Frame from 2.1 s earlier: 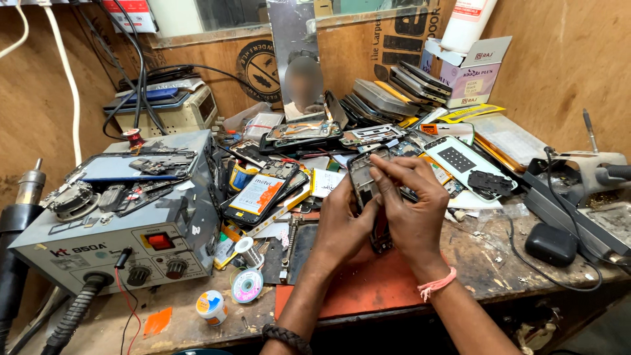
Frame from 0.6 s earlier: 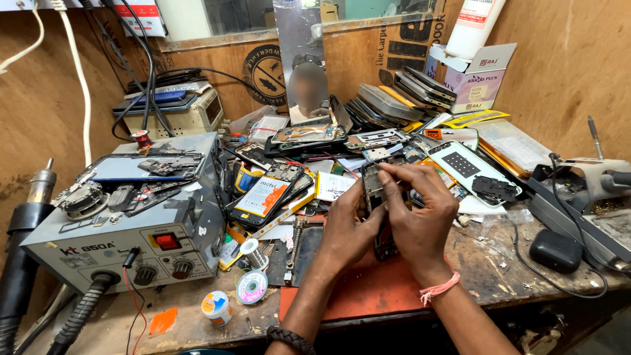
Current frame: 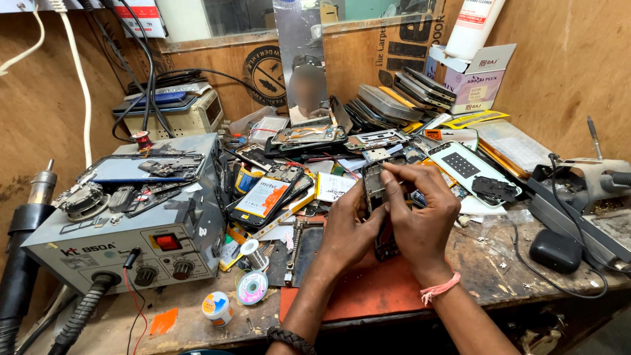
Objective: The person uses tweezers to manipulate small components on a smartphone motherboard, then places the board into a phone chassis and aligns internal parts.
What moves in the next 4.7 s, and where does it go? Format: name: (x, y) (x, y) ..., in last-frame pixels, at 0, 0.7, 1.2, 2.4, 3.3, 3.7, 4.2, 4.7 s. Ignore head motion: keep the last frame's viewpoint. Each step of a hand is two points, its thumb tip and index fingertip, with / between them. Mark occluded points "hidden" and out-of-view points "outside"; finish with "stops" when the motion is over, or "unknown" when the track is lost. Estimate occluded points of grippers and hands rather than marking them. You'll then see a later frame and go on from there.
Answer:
right hand: (387, 175)/(389, 163) (381, 184)/(382, 172) (378, 184)/(379, 173) (380, 179)/(380, 169) (384, 179)/(386, 171) (382, 178)/(384, 170) (382, 181)/(383, 175) (388, 175)/(391, 169)

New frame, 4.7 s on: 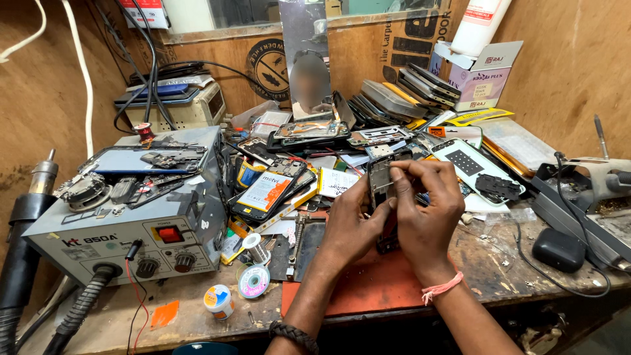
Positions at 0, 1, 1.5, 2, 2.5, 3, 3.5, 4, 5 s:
open phone chassis with orange flex cable: (389, 199) (388, 200) (388, 200) (392, 200) (387, 200) (374, 196) (373, 199) (373, 199) (367, 201)
thin metal tweezers: (399, 181) hidden hidden hidden (408, 184) (412, 175) (409, 188) (406, 188) (393, 181)
left hand: (390, 203)/(385, 181) (390, 201)/(384, 178) (385, 200)/(381, 177) (391, 200)/(386, 178) (393, 201)/(385, 178) (370, 191)/(373, 176) (368, 192)/(373, 179) (372, 193)/(377, 179) (364, 191)/(369, 180)
right hand: (395, 169)/(398, 163) (386, 173)/(391, 163) (381, 174)/(384, 168) (389, 174)/(390, 169) (400, 175)/(403, 170) (410, 175)/(410, 168) (397, 179)/(398, 172) (392, 184)/(395, 168) (389, 181)/(389, 171)

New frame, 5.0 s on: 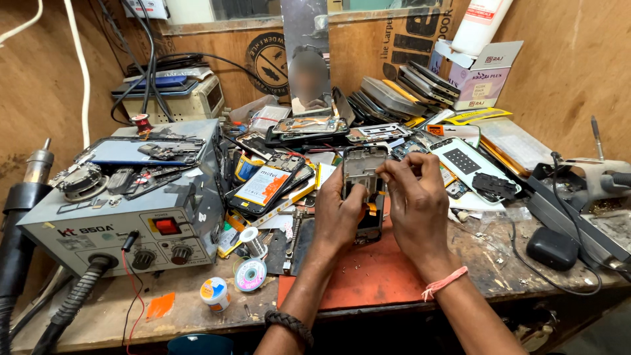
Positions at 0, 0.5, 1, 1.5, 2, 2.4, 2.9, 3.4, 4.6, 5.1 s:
open phone chassis with orange flex cable: (364, 194) (365, 193) (366, 194) (370, 196) (371, 195) (368, 194) (369, 190) (372, 186) (374, 184) (379, 183)
thin metal tweezers: (389, 175) (393, 173) (397, 181) (400, 183) (403, 183) (404, 183) (399, 179) (405, 180) (417, 175) (435, 174)
left hand: (361, 184)/(366, 173) (362, 185)/(367, 176) (364, 186)/(366, 174) (367, 186)/(370, 174) (367, 187)/(372, 176) (366, 189)/(369, 180) (368, 185)/(370, 170) (374, 184)/(371, 169) (369, 195)/(379, 171) (371, 198)/(373, 169)
right hand: (385, 174)/(386, 164) (393, 176)/(390, 165) (387, 178)/(386, 167) (387, 180)/(387, 167) (391, 180)/(392, 165) (391, 179)/(393, 168) (391, 179)/(391, 170) (398, 178)/(398, 171) (429, 165)/(428, 163) (431, 164)/(432, 164)

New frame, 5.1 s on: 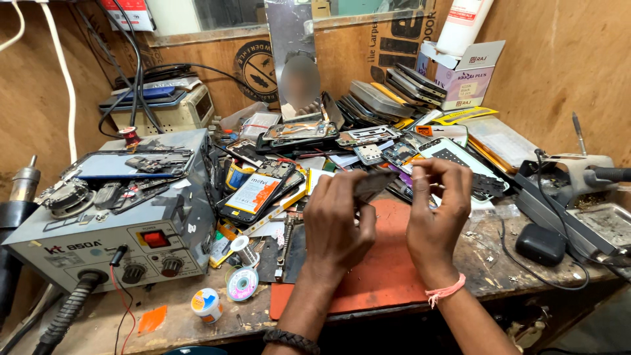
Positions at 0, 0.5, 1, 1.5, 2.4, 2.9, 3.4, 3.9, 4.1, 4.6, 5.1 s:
open phone chassis with orange flex cable: (367, 189) (342, 200) (347, 197) (360, 195) (366, 197) (367, 196) (368, 202) stops
thin metal tweezers: (422, 178) (389, 182) (390, 186) (395, 178) (391, 179) (394, 180) (389, 187) stops
left hand: (359, 205)/(360, 176) (340, 185)/(333, 162) (343, 186)/(336, 160) (363, 187)/(352, 159) (368, 193)/(359, 156) (370, 193)/(361, 157) (363, 185)/(361, 169) stops
right hand: (417, 169)/(419, 169) (383, 182)/(377, 170) (379, 182)/(378, 172) (383, 176)/(383, 164) (389, 178)/(386, 166) (388, 175)/(388, 165) (377, 185)/(378, 173) (382, 185)/(381, 174) stops

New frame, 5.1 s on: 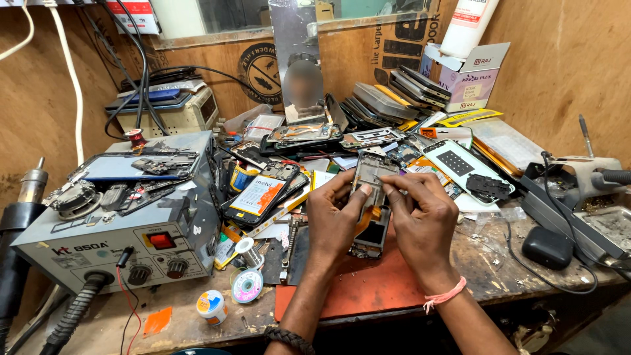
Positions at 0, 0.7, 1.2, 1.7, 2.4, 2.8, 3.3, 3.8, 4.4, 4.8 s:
open phone chassis with orange flex cable: (373, 203) (372, 202) (373, 204) (372, 204) (372, 202) (375, 201) (373, 195) (371, 188) (371, 186) (369, 192)
left hand: (366, 187)/(367, 170) (366, 186)/(366, 169) (366, 187)/(366, 170) (365, 188)/(364, 170) (368, 190)/(367, 170) (371, 189)/(368, 166) (369, 184)/(363, 160) (366, 184)/(358, 157) stops
right hand: (386, 188)/(387, 176) (386, 187)/(386, 176) (389, 185)/(387, 174) (389, 186)/(387, 175) (389, 187)/(386, 175) (387, 185)/(387, 175) (395, 181)/(396, 173) (385, 186)/(386, 173) (392, 182)/(391, 173) (397, 179)/(396, 171)

